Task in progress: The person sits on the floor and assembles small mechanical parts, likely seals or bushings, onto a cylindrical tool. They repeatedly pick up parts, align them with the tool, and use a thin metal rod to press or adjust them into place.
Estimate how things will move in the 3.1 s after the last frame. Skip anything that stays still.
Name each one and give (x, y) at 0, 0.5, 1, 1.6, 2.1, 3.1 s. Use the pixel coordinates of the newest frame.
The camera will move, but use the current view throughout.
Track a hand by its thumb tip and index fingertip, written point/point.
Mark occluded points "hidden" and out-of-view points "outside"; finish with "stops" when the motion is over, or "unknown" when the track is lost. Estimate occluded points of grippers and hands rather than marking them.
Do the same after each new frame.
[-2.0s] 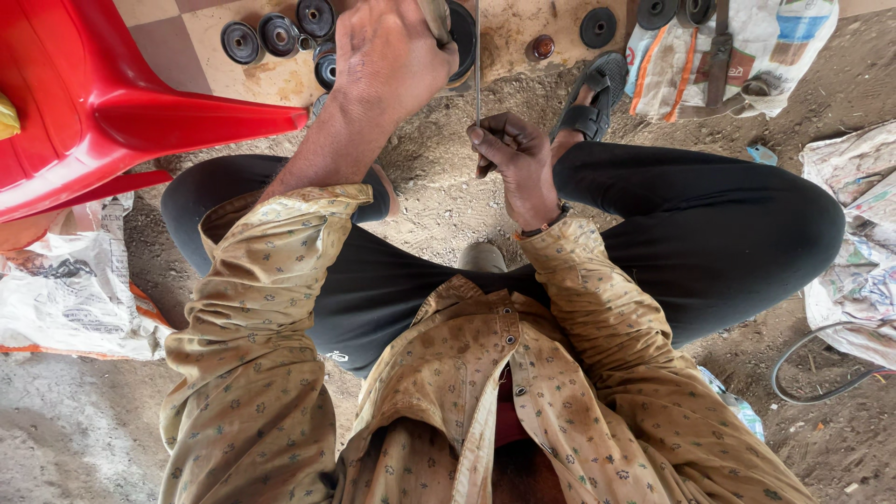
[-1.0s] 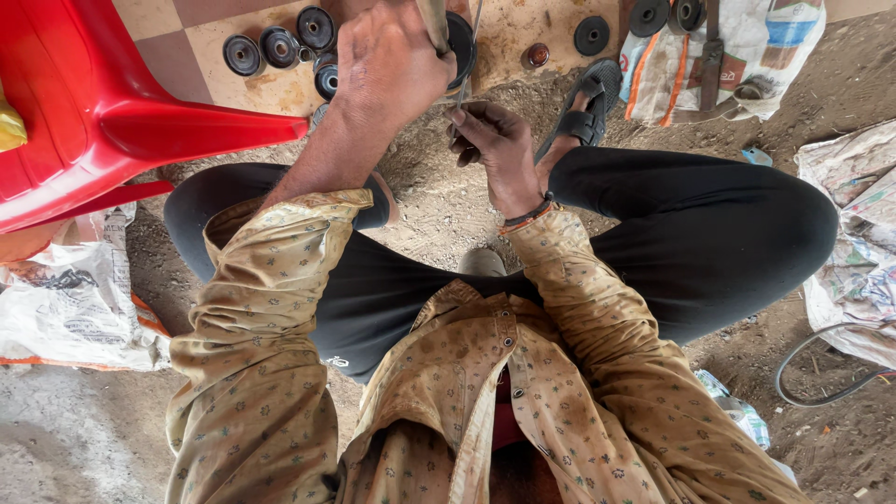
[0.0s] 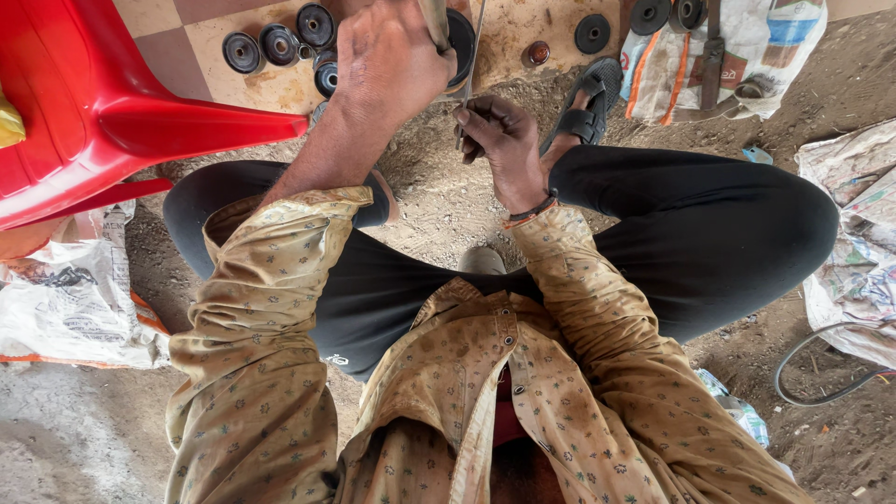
thin metal rod: (473, 67) (470, 68) (476, 70) (479, 72) (471, 74) (497, 73)
right hand: (462, 114)/(459, 116) (461, 114)/(458, 116) (467, 111)/(462, 113) (471, 111)/(468, 116) (466, 116)/(465, 120) (488, 104)/(483, 103)

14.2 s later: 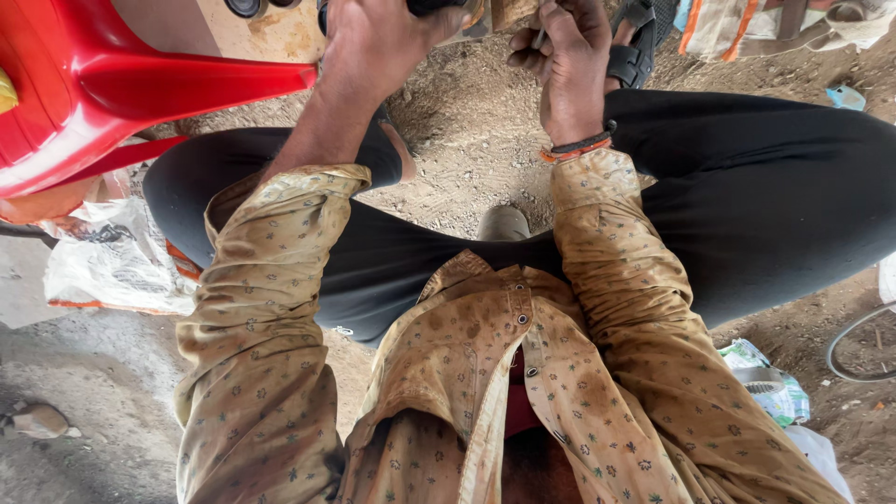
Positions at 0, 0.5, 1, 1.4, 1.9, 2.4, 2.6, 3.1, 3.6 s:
long metal shaft tool with stacked black cylinder: (437, 7) (427, 10) outside outside outside outside stops
thin metal rod: (542, 31) outside outside outside outside (498, 24) (487, 29) (477, 29) (477, 27)
left hand: (462, 18)/(433, 0) (480, 39)/outside (478, 14)/outside (486, 30)/outside outside outside outside outside outside
right hand: (555, 6)/(546, 15) outside outside outside (491, 48)/(486, 49) (496, 76)/(489, 84) (488, 74)/(481, 82) (477, 66)/(474, 77) (473, 58)/(471, 66)

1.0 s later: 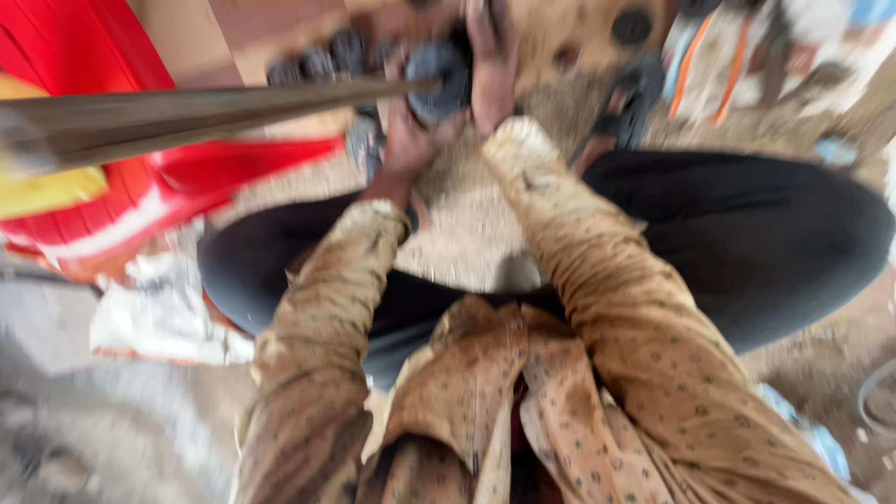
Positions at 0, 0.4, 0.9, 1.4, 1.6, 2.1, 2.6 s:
long metal shaft tool with stacked black cylinder: (427, 81) (447, 81) (439, 83) (447, 82) stops
thin metal rod: (524, 40) (518, 3) (493, 86) (497, 112) (489, 115) (480, 116) (480, 115)
left hand: (479, 108)/(420, 31) (488, 117)/(437, 47) (452, 93)/(430, 58) (448, 87)/(434, 69) stops
right hand: (475, 22)/outside (519, 23)/(501, 26) (491, 134)/(487, 133) (496, 155)/(491, 161) (489, 153)/(484, 158) (479, 147)/(478, 155) (476, 142)/(475, 146)

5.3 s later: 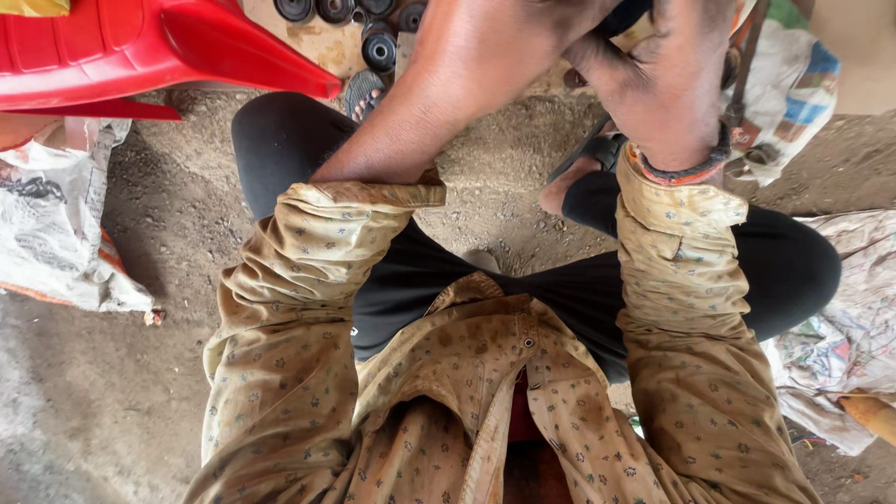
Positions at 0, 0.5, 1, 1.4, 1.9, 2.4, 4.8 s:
long metal shaft tool with stacked black cylinder: hidden outside outside (542, 51) (521, 55) (513, 59) (517, 34)
black round bushing: (623, 17) (583, 28) (551, 36) (529, 42) (523, 52) (517, 56) (535, 28)
left hand: (572, 16)/(578, 1) outside (569, 3)/outside (547, 30)/outside (505, 51)/(490, 17) (503, 51)/(489, 35) outside

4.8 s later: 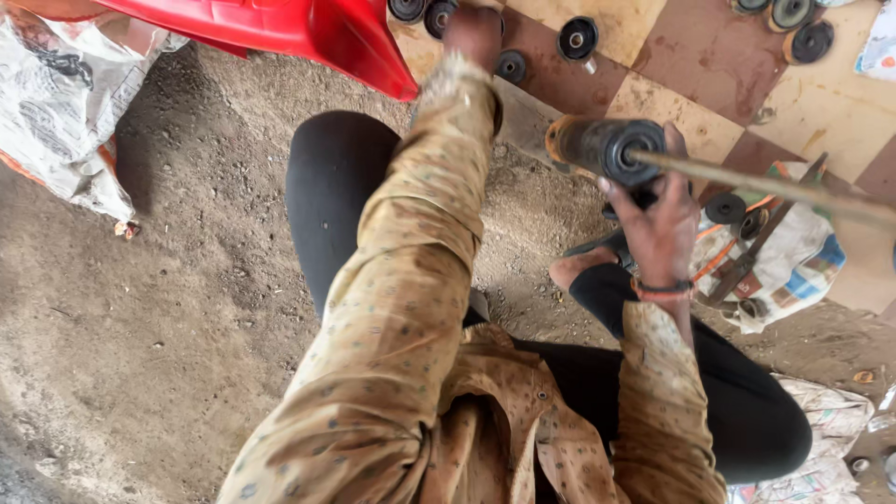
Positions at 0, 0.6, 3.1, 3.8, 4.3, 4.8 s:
long metal shaft tool with stacked black cylinder: (616, 148) (623, 178) (612, 174) (614, 171) (634, 177) (637, 158)
black round bushing: (634, 151) (641, 194) (628, 198) (630, 193) (619, 160) (605, 158)
left hand: (484, 0)/outside (558, 33)/(562, 19) unknown
right hand: (605, 186)/(675, 128) (608, 232)/(657, 178) (593, 229)/(645, 169) (595, 224)/(667, 160) (596, 193)/(656, 130) (579, 175)/(628, 144)

